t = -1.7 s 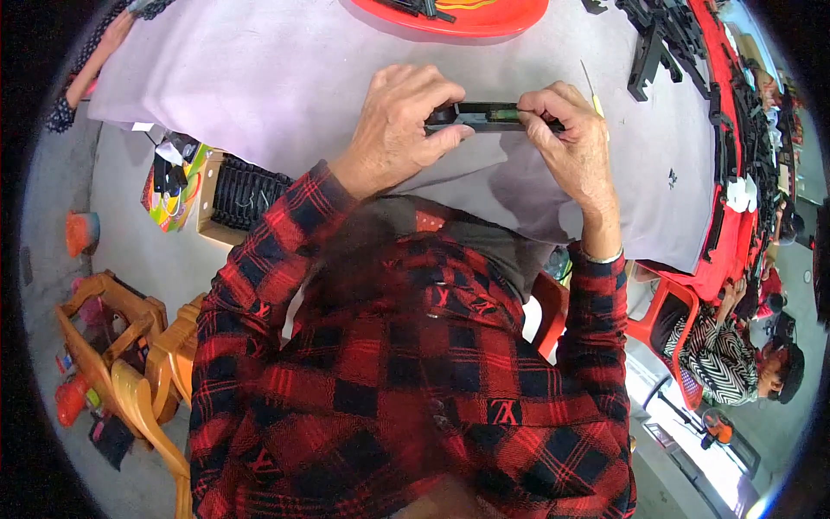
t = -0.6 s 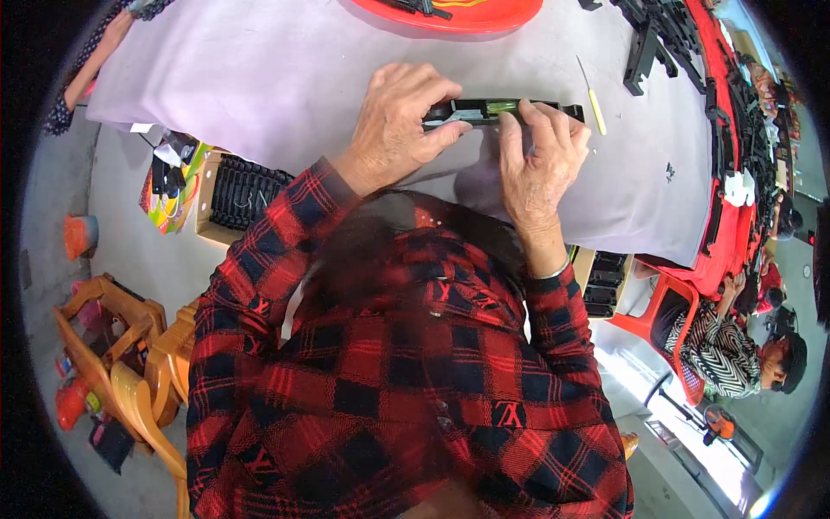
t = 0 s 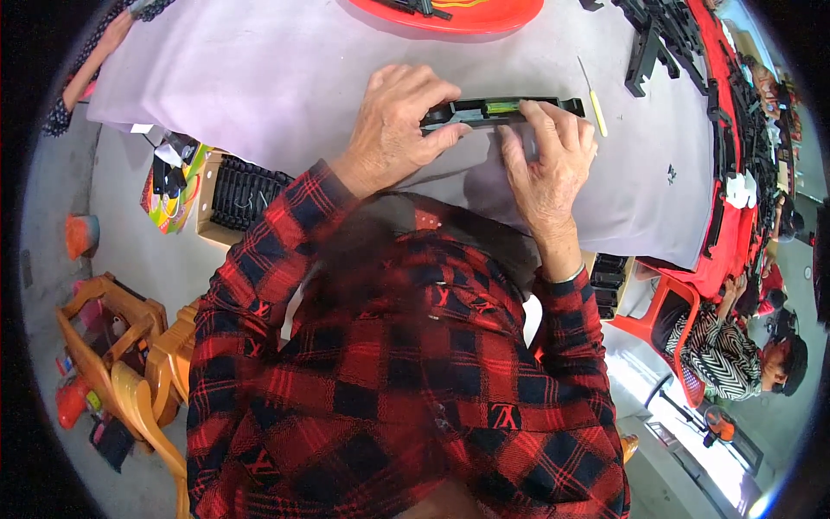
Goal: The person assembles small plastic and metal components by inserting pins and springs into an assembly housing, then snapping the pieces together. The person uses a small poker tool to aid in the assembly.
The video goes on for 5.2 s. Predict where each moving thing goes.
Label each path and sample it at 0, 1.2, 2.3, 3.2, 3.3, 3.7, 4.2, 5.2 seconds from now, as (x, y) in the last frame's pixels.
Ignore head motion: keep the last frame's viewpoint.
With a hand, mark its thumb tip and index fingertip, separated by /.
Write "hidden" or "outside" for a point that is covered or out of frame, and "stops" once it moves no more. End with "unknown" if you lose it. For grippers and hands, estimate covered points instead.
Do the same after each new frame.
left hand: (459, 128)/(451, 100) (458, 128)/(456, 96) (455, 127)/(457, 92) (460, 129)/(465, 95) (462, 129)/(469, 96) (467, 133)/(471, 96) (470, 135)/(474, 97) (458, 130)/(467, 93)
right hand: (506, 132)/(522, 107) (498, 133)/(499, 113) (561, 129)/(564, 131) (526, 111)/(528, 97) (518, 114)/(516, 101) (514, 112)/(511, 108) (509, 115)/(517, 112) (576, 127)/(578, 98)

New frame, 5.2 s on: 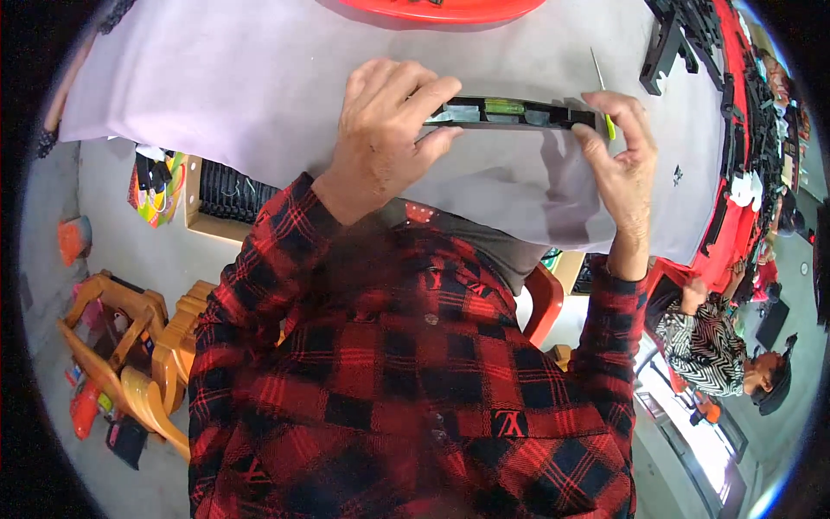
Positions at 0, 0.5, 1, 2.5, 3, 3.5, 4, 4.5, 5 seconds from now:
long black plastic housing: (493, 113) (490, 99) (495, 101) (496, 97) (502, 98) (500, 96) (501, 99) (494, 93) (494, 93)
yellow-handled poker tool: (602, 86) (602, 86) (590, 73) (548, 101) (536, 99) (579, 102) (617, 108) hidden hidden
translucent green plastic insert: (503, 108) (504, 98) (504, 97) stops
left hand: (447, 131)/(457, 93) (440, 112)/(453, 70) (476, 119)/(493, 69) (486, 119)/(495, 79) (484, 119)/(494, 78) (486, 115)/(496, 76) (482, 117)/(493, 78) (455, 91)/(443, 33) (396, 48)/(392, 35)
right hand: (580, 129)/(586, 97) (551, 138)/(564, 108) (591, 84)/(595, 74) (643, 64)/(602, 96) (645, 74)/(594, 107) (623, 47)/(575, 89) (672, 44)/(627, 48) (598, 46)/(606, 37) outside

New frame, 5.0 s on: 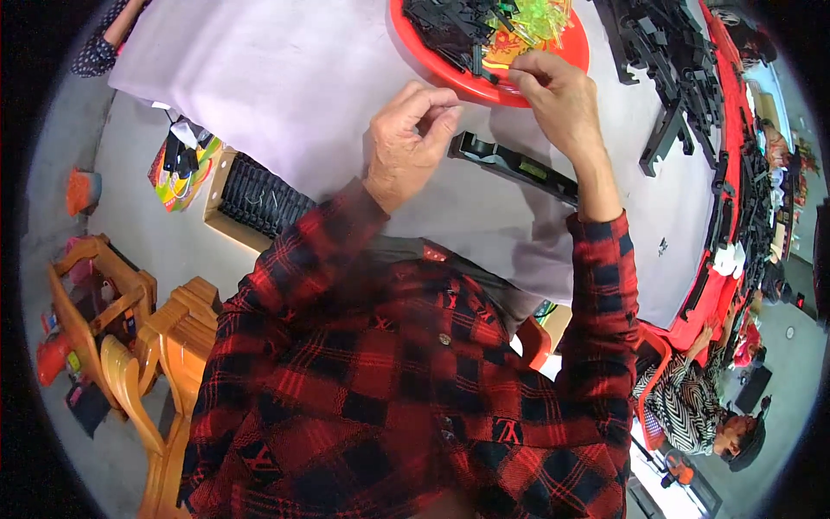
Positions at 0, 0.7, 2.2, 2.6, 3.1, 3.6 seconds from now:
small flat black plastic clip: hidden (510, 52) (517, 173) (573, 171) (533, 170) (531, 172)
left hand: (455, 113)/(455, 102) (463, 110)/(462, 98) (498, 189)/(502, 170) (505, 170)/(521, 128) (509, 181)/(527, 146) (507, 185)/(529, 149)
right hand: (514, 74)/(517, 69) (512, 68)/(520, 71) (521, 180)/(525, 182) (592, 173)/(588, 179) (551, 172)/(547, 179) (554, 173)/(552, 182)

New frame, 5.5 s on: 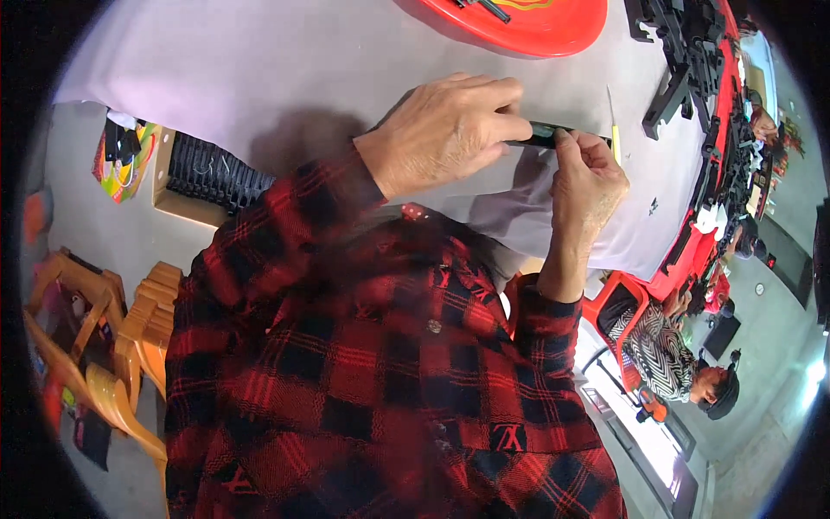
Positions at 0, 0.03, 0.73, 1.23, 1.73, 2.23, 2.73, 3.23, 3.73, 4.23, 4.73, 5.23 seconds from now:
long black plastic housing: (537, 134) (541, 135) (529, 131) (536, 129) (536, 126) (530, 125) (526, 123) (524, 123) (522, 120) (523, 130) (535, 122) (535, 123)
left hand: (497, 149)/(526, 129) (497, 149)/(525, 130) (488, 145)/(519, 137) (484, 144)/(523, 134) (486, 144)/(526, 133) (478, 147)/(517, 133) (476, 147)/(511, 129) (473, 151)/(510, 132) (476, 147)/(511, 129) (484, 153)/(515, 125) (533, 121)/(538, 104) (532, 117)/(529, 107)
right hand: (562, 133)/(558, 140) (562, 133)/(558, 141) (560, 133)/(554, 135) (530, 149)/(547, 131) (528, 162)/(547, 130) (523, 165)/(535, 128) (537, 165)/(529, 130) (537, 169)/(529, 138) (534, 163)/(525, 142) (555, 154)/(552, 130) (562, 120)/(561, 103) (554, 121)/(551, 109)

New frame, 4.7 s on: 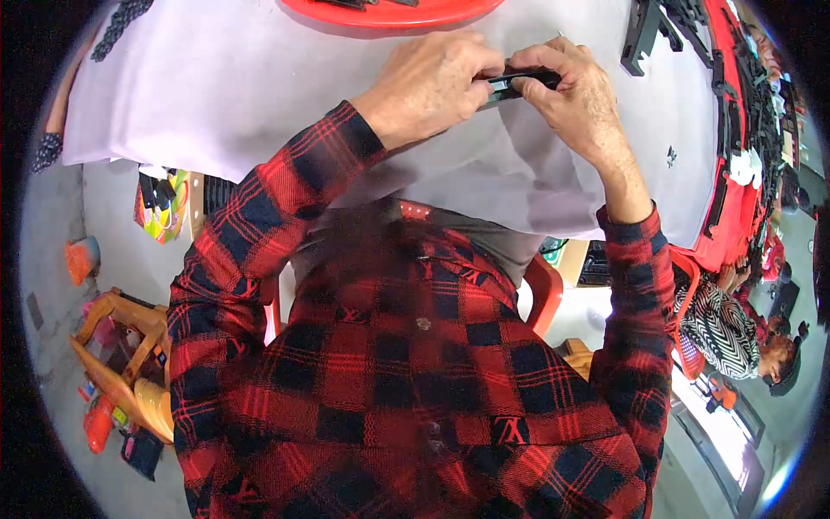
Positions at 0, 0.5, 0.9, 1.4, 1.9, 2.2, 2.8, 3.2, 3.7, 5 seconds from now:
long black plastic housing: (495, 90) (499, 91) (503, 96) (459, 119) (459, 119) (462, 116) (463, 115) (470, 113) (464, 110) (468, 106)
left hand: (488, 87)/(489, 70) (490, 85)/(487, 77) (496, 86)/(489, 76) (493, 89)/(481, 79) (490, 92)/(491, 84) (495, 92)/(485, 79) (492, 91)/(488, 80) (496, 94)/(491, 78) (496, 86)/(483, 75) (456, 101)/(466, 84)
right hand: (525, 80)/(519, 64) (520, 84)/(515, 74) (520, 85)/(517, 78) (516, 82)/(517, 85) (520, 83)/(517, 81) (519, 85)/(516, 83) (513, 87)/(513, 83) (510, 88)/(514, 86) (513, 84)/(515, 83) (489, 91)/(506, 80)

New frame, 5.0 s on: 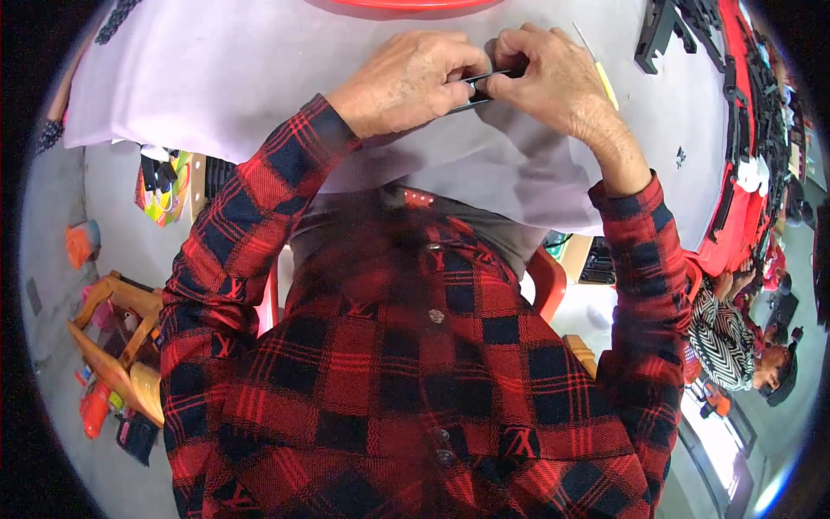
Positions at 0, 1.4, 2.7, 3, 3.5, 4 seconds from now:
long black plastic housing: (475, 93) (487, 91) (477, 92) (480, 87) (487, 88) (517, 87)
small flat black plastic clip: hidden (498, 86) (477, 91) hidden hidden hidden
left hand: (462, 88)/(474, 72) (472, 99)/(475, 70) (452, 127)/(468, 63) (445, 122)/(462, 64) (443, 118)/(463, 68) (468, 129)/(474, 83)
right hand: (498, 80)/(515, 69) (552, 77)/(545, 60) (517, 120)/(501, 87) (489, 129)/(478, 112) (488, 128)/(486, 113) (507, 118)/(510, 119)

